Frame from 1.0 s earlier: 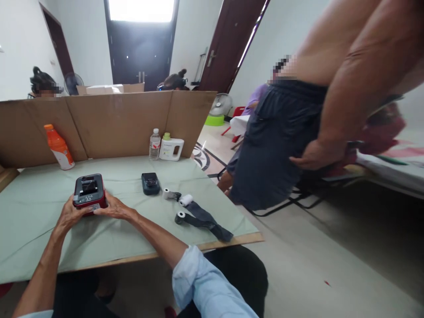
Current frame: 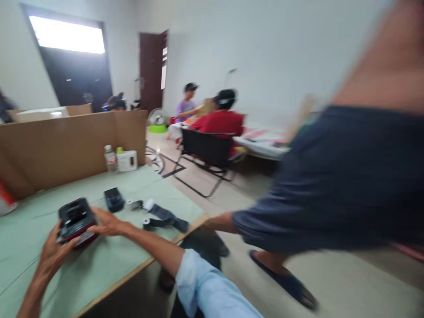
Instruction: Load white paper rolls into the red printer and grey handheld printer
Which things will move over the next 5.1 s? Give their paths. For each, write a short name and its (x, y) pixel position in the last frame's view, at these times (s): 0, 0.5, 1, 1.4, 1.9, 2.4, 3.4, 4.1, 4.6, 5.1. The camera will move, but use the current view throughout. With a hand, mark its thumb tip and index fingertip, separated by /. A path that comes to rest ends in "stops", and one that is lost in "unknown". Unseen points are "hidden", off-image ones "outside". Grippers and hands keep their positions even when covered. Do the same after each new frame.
red and black printer: (77, 223) (77, 231) (78, 232) (78, 232) (79, 232) (77, 230) (75, 229) (76, 223) stops
paper roll with dark strip: hidden hidden hidden hidden hidden hidden hidden (63, 208) (42, 244) (123, 223)
left hand: (79, 237)/(66, 222) (73, 246)/(63, 228) (70, 242)/(69, 233) (66, 241)/(65, 229) (68, 250)/(66, 240) (67, 251)/(65, 241) (64, 237)/(69, 223) (71, 218)/(70, 221) (43, 238)/(48, 232) (118, 226)/(123, 231)
right hand: (81, 235)/(79, 216) (85, 238)/(83, 215) (84, 230)/(79, 223) (81, 218)/(79, 220) (79, 224)/(79, 223) (84, 242)/(79, 243) (82, 230)/(78, 233) (58, 195)/(58, 200) (67, 269)/(63, 278) (153, 250)/(149, 253)

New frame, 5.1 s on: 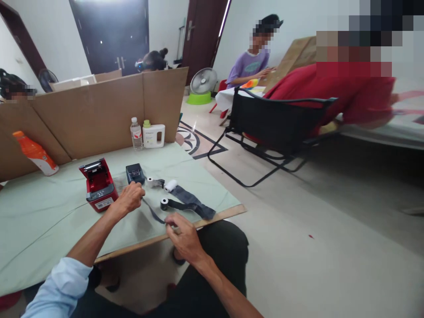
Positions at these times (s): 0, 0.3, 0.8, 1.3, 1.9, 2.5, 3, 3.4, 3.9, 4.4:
paper roll with dark strip: (142, 195) (148, 194) (149, 185) (150, 188) (146, 193) stops
paper roll with dark strip: (165, 204) (165, 204) (165, 204) (165, 204) (168, 200) (126, 199) (100, 189) (102, 194) stops
left hand: (137, 197)/(142, 202) (144, 195)/(149, 197) (143, 187)/(149, 187) (145, 190)/(151, 187) (166, 205)/(168, 198) (125, 202)/(131, 198) (91, 191)/(97, 186) (92, 192)/(98, 188) (93, 193)/(100, 190) (85, 181)/(82, 171)
right hand: (169, 224)/(164, 226) (174, 224)/(170, 226) (181, 195)/(177, 197) (182, 200)/(179, 197) (195, 217)/(190, 218) (162, 216)/(157, 216) (116, 205)/(104, 203) (112, 204)/(101, 203) (107, 200)/(98, 200) (107, 203)/(100, 202)

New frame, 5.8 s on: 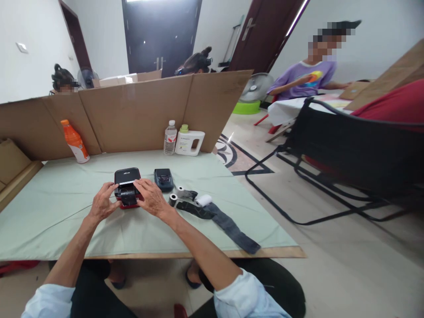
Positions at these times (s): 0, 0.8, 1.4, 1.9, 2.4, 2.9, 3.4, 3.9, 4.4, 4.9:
red and black printer: (128, 187) (128, 187) (128, 186) (112, 185) (99, 187) stops
grey handheld printer: (164, 179) (164, 179) (164, 179) (164, 179) (164, 179) (164, 179) (166, 175) (163, 175) (148, 185) (145, 188)
left hand: (118, 200)/(119, 185) (119, 200)/(119, 185) (118, 200)/(118, 182) (104, 200)/(101, 180) (94, 202)/(87, 182) (156, 190)/(156, 176) (164, 187)/(164, 163) (161, 186)/(162, 162) (146, 199)/(146, 172) (144, 201)/(138, 177)
right hand: (136, 199)/(132, 183) (138, 199)/(130, 183) (140, 200)/(139, 179) (119, 200)/(122, 180) (112, 202)/(112, 184) (191, 181)/(183, 177) (195, 182)/(189, 182) (199, 183)/(192, 182) (196, 186)/(189, 185) (149, 202)/(150, 185)

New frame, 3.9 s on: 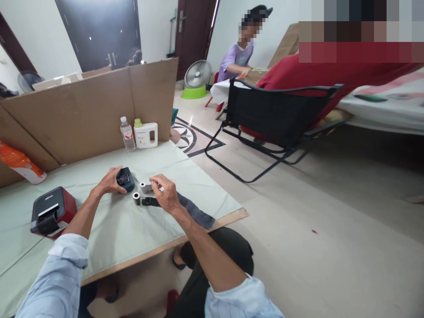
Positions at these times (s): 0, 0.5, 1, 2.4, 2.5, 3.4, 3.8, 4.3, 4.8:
grey handheld printer: (125, 180) (111, 195) (109, 199) (111, 201) (111, 200) (111, 199) stops
left hand: (125, 192)/(123, 167) (111, 210)/(108, 182) (110, 213)/(101, 189) (112, 214)/(102, 194) (112, 215)/(103, 194) (110, 213)/(104, 199) (109, 212)/(104, 196) (101, 212)/(105, 201) (101, 198)/(101, 196)
right hand: (153, 182)/(147, 183) (150, 186)/(144, 187) (115, 213)/(112, 195) (117, 212)/(117, 195) (117, 212)/(117, 195) (117, 211)/(117, 195) (112, 212)/(116, 189) stops

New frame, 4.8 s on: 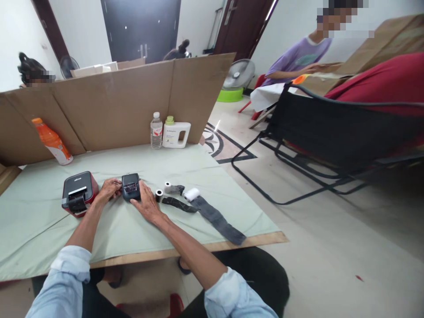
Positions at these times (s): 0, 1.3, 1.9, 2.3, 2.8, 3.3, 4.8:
paper roll with black strip: hidden hidden hidden (132, 178) (129, 175) (137, 165) (171, 174)
left hand: (123, 186)/(122, 184) (125, 168)/(122, 172) (126, 191)/(127, 174) (129, 181)/(129, 179) (123, 177)/(129, 174) (141, 161)/(139, 163) (146, 186)/(147, 177)
right hand: (132, 200)/(138, 180) (133, 200)/(139, 179) (132, 199)/(138, 178) (131, 198)/(137, 178) (130, 197)/(136, 176) (180, 178)/(180, 170) (181, 186)/(177, 187)

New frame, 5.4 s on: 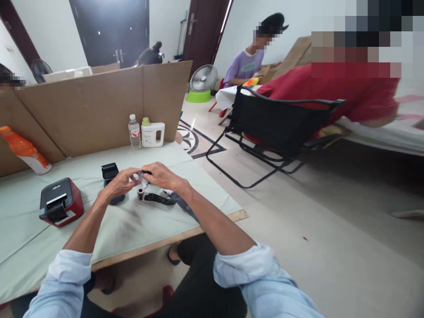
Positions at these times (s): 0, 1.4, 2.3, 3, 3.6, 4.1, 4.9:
paper roll with grey strip: (141, 177) (138, 187) (108, 186) (109, 187) (112, 187) (112, 187) hidden
left hand: (137, 181)/(145, 174) (136, 192)/(138, 192) (108, 188)/(110, 186) (106, 189)/(114, 189) (100, 180)/(102, 169) (103, 179)/(105, 172) (109, 205)/(109, 187)
right hand: (143, 174)/(142, 180) (141, 185)/(143, 190) (112, 181)/(111, 183) (110, 189)/(111, 191) (112, 197)/(114, 200) stops

